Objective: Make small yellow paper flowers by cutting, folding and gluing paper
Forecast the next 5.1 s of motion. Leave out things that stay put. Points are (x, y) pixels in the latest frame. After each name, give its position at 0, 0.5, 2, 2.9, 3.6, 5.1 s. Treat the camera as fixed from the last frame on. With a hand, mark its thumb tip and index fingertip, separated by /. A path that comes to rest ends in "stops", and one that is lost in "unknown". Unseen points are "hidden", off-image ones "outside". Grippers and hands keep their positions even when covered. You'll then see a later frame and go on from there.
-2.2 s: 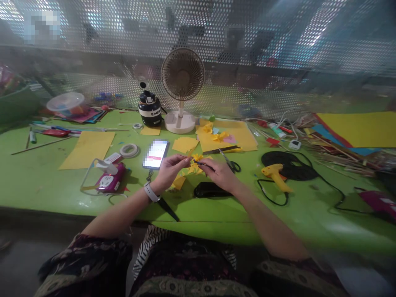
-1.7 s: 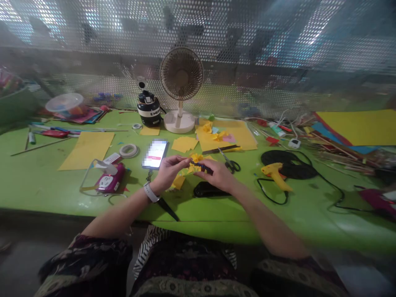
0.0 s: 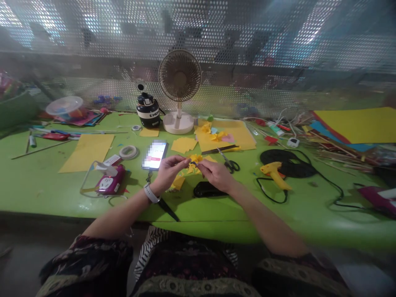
blue pen: (196, 164) (196, 165) (207, 167) (210, 163) (211, 162) (209, 166)
left hand: (189, 163)/(187, 162) (189, 163)/(188, 162) (190, 162)/(187, 171) (197, 171)/(197, 170) (198, 170)/(197, 172) (192, 165)/(192, 163)

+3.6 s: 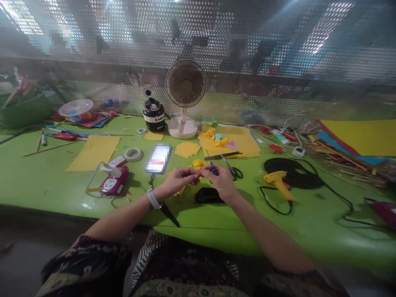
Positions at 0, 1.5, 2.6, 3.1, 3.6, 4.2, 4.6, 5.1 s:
blue pen: (213, 169) (211, 173) (210, 173) (211, 172) (209, 173) (208, 175) (207, 175) (205, 175)
left hand: (200, 177)/(200, 178) (194, 171)/(194, 169) (196, 173)/(196, 170) (196, 172)/(196, 170) (195, 172)/(196, 170) (195, 172)/(195, 172) (194, 172)/(195, 170) (193, 169)/(192, 172)
right hand: (199, 171)/(202, 172) (202, 170)/(202, 177) (202, 171)/(202, 178) (202, 169)/(203, 176) (201, 171)/(200, 178) (199, 173)/(203, 183) (199, 173)/(201, 182) (197, 175)/(196, 169)

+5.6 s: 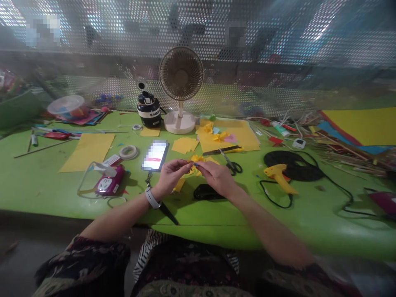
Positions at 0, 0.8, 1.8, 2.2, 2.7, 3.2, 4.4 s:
small yellow paper flower: (194, 167) (192, 166) (192, 166) (192, 166) (192, 166) (192, 166) (184, 157)
left hand: (191, 165)/(191, 165) (191, 166)/(189, 166) (191, 165)/(189, 164) (191, 165)/(190, 163) (190, 164)/(188, 164) (191, 164)/(190, 164) (183, 157)/(183, 158)

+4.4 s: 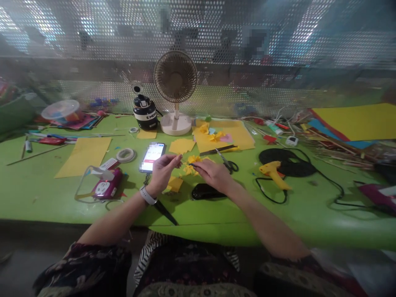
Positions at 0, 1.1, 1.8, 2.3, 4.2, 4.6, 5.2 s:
yellow hot glue gun: (272, 171) (272, 171) (272, 171) (272, 171) (274, 175) (271, 171) (254, 152)
blue pen: (194, 165) (208, 160) (207, 160) (204, 158) (214, 165) stops
small yellow paper flower: (181, 158) (187, 164) (179, 168) (176, 160) (184, 159) stops
left hand: (180, 158)/(180, 159) (186, 164)/(186, 162) (180, 169)/(180, 169) (176, 160)/(178, 160) (182, 160)/(179, 162) (185, 162)/(182, 165) (185, 163)/(183, 165)
right hand: (195, 169)/(192, 165) (206, 161)/(205, 159) (203, 163)/(202, 162) (199, 161)/(201, 160) (268, 167)/(270, 163) (267, 175)/(277, 163) (248, 157)/(252, 141)

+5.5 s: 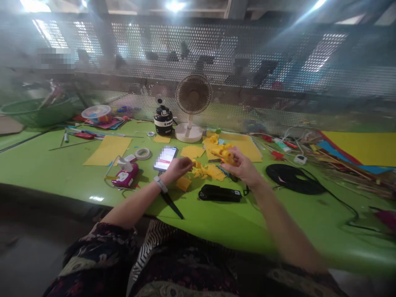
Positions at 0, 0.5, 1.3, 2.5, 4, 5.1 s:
yellow hot glue gun: (225, 155) (223, 164) (214, 171) stops
right hand: (220, 166)/(223, 158) (219, 174)/(218, 167) (212, 182)/(215, 174) (211, 179)/(211, 174) stops

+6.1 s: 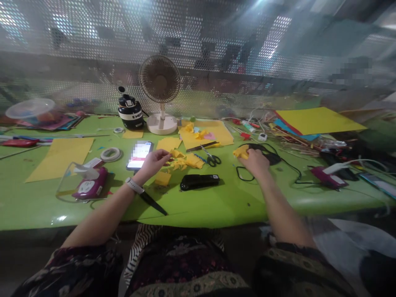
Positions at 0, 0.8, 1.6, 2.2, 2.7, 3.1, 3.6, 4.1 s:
yellow hot glue gun: (242, 152) (246, 160) stops
small yellow paper flower: (174, 153) (165, 144) (162, 143) (176, 154) stops
curled yellow paper petal layer: hidden (185, 160) (173, 155) (180, 153) stops
left hand: (173, 156)/(170, 158) (163, 144)/(162, 148) (161, 143)/(160, 147) (173, 157)/(172, 157) (174, 160)/(171, 157) (174, 159)/(171, 157) (176, 160)/(171, 156) (177, 162)/(173, 157)
right hand: (239, 157)/(246, 154) (188, 160)/(187, 162) (174, 156)/(173, 158) (183, 155)/(180, 156) (184, 156)/(180, 156) (183, 157)/(179, 157) (180, 159)/(183, 160) (181, 159)/(184, 161)

